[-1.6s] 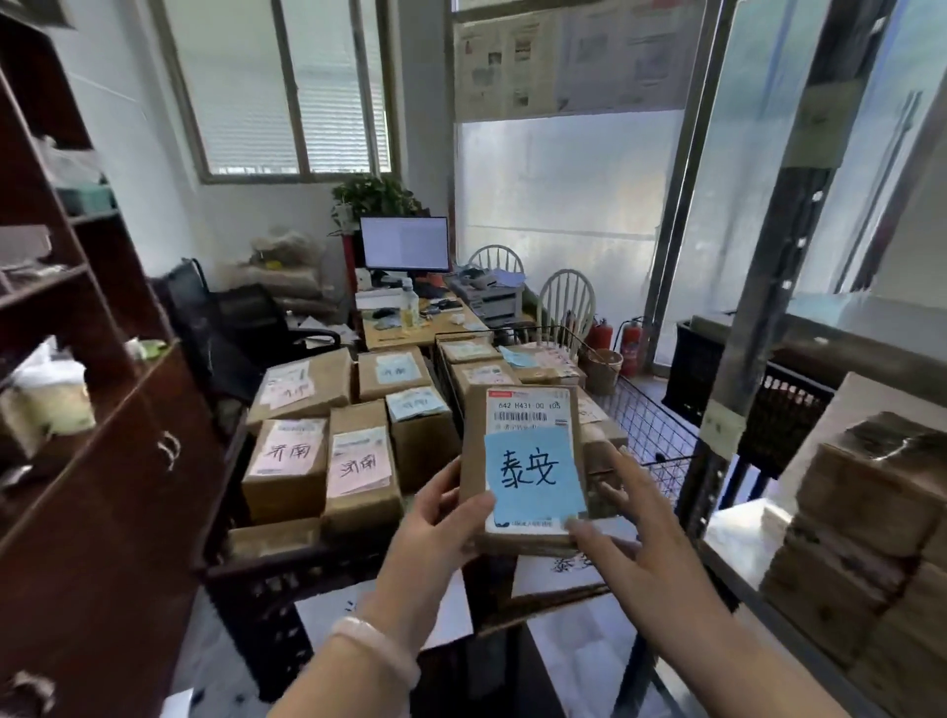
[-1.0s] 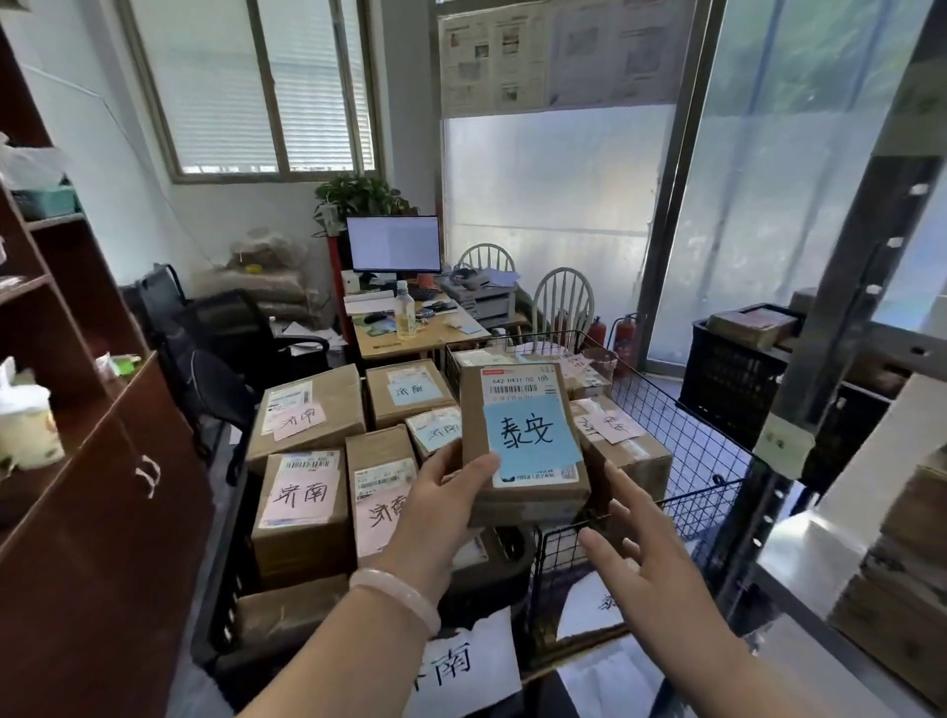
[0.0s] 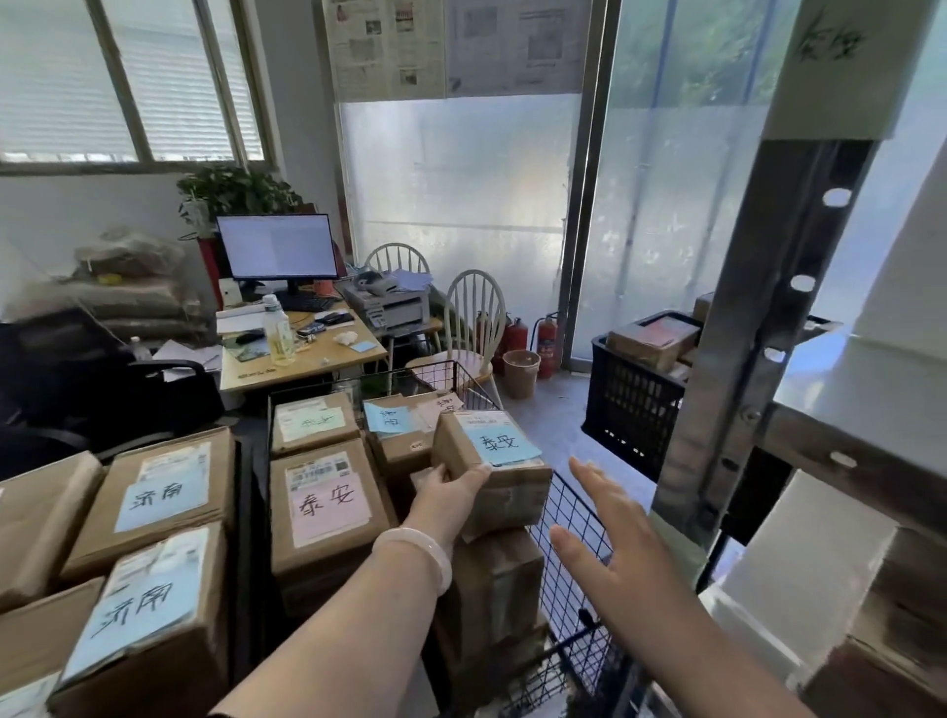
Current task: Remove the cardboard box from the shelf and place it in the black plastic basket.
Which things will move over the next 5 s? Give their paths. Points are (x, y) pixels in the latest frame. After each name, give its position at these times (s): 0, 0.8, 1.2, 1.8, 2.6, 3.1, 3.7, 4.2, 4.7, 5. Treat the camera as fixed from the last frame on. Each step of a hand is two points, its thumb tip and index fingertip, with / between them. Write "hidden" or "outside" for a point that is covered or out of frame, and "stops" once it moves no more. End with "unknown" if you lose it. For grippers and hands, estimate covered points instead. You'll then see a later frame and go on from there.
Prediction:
small cardboard box with red print and pink 泰安 note: hidden outside outside outside outside outside outside (433, 559) (412, 389) (413, 389)
left hand: (496, 458)/(458, 462) (578, 705)/(552, 556) outside outside outside outside outside (387, 597)/(363, 552) (403, 382)/(393, 387) (382, 375)/(384, 395)
right hand: (548, 523)/(562, 455) outside/(664, 675) outside unknown

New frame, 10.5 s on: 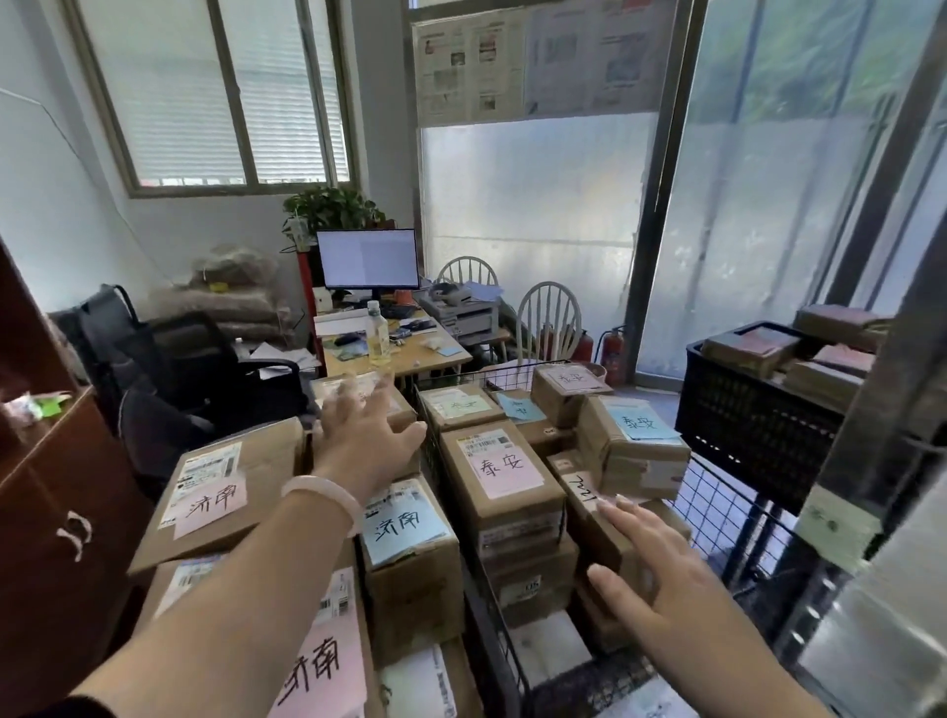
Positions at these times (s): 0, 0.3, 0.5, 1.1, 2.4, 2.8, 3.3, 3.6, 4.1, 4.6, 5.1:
large printed cardboard box with blue 济南 note: outside outside outside outside outside outside outside outside (285, 567) (281, 530) (270, 545)
left hand: (421, 418)/(385, 369) (720, 516)/(700, 413) outside outside outside outside outside outside (203, 563)/(259, 551) (227, 474)/(224, 437) (270, 487)/(245, 448)
right hand: (587, 568)/(594, 492) (768, 624)/(816, 522) outside unknown

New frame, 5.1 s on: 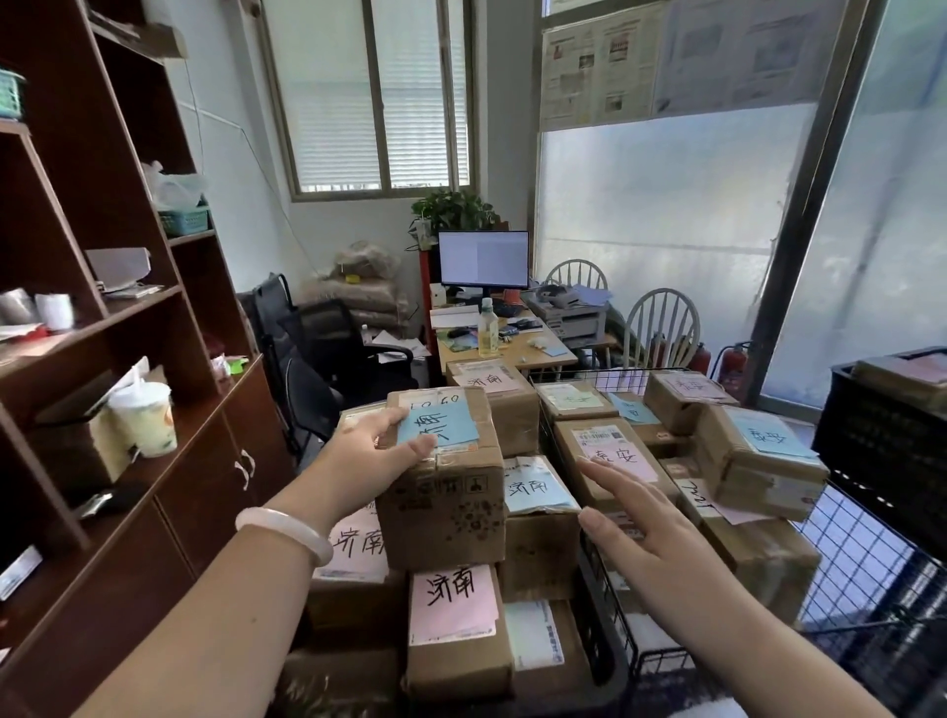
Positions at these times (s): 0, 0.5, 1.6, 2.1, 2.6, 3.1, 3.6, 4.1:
red-striped cardboard box with pink 泰安 note: outside outside outside outside outside outside (932, 658) (762, 534)
left hand: (433, 436)/(410, 405) (447, 451)/(417, 411) outside outside outside outside (901, 708)/(806, 622) (728, 546)/(678, 512)
right hand: (588, 513)/(572, 452) (587, 517)/(575, 462) outside unknown

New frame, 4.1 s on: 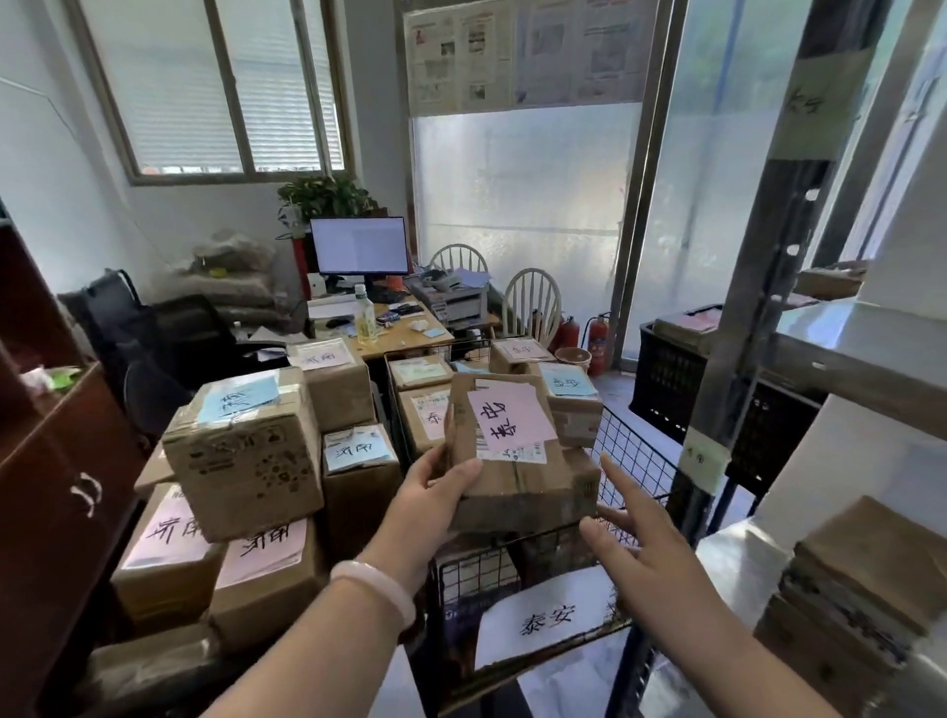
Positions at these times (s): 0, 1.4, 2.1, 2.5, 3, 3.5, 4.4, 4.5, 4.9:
red-striped cardboard box with pink 泰安 note: (515, 452) (526, 438) (503, 476) (504, 514) (503, 541) (502, 569) stops
white-taped cardboard box with pink 泰安 note: (873, 570) (873, 570) (873, 570) (873, 570) (873, 570) (896, 562) (836, 578) (813, 575) (745, 523)
left hand: (482, 463)/(458, 446) (486, 425)/(499, 410) (508, 509)/(513, 435) (509, 535)/(511, 480) (629, 484)/(631, 440) outside/(911, 509) (801, 589)/(786, 580) (747, 580)/(766, 583) (632, 556)/(651, 546)
right hand: (581, 516)/(598, 446) (560, 474)/(592, 407) (567, 473)/(586, 427) (601, 501)/(605, 458) (748, 555)/(766, 491) outside outside outside (769, 596)/(815, 500)

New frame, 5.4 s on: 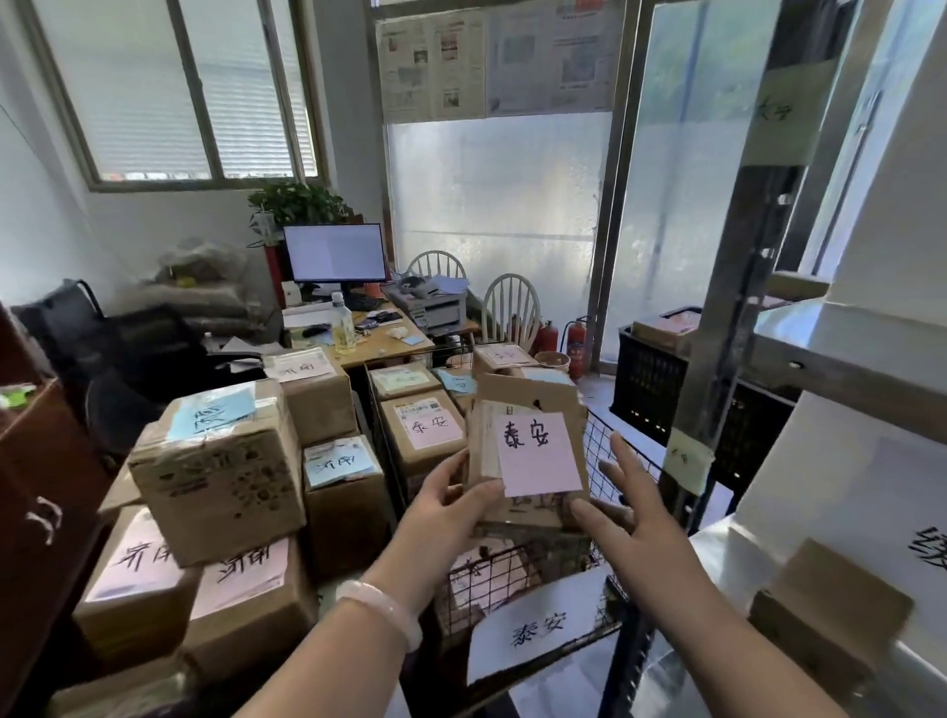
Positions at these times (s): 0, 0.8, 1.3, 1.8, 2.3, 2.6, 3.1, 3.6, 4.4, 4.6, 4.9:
white-taped cardboard box with pink 泰安 note: (528, 456) (497, 487) (480, 497) (472, 507) (476, 507) (471, 501) stops
small cardboard box with black-lettered tape and pink 济南 note: (829, 619) (829, 619) (829, 619) (829, 619) (829, 619) (829, 619) (829, 619) (842, 619) (762, 600) (688, 562) (630, 502)
left hand: (505, 483)/(468, 451) (488, 474)/(449, 407) (499, 452)/(489, 434) (480, 457)/(467, 451) (481, 453)/(475, 433) (486, 482)/(478, 437) (563, 484)/(554, 424) (848, 630)/(828, 549) (758, 570)/(747, 549) (689, 532)/(694, 538) (601, 508)/(646, 505)
right hand: (573, 495)/(618, 429) (580, 448)/(591, 403) (596, 453)/(599, 412) (588, 456)/(587, 421) (568, 495)/(569, 444) (558, 505)/(564, 440) (599, 511)/(612, 442) (885, 639)/(924, 570) (884, 618)/(900, 564) (825, 556)/(821, 509) (723, 524)/(730, 464)

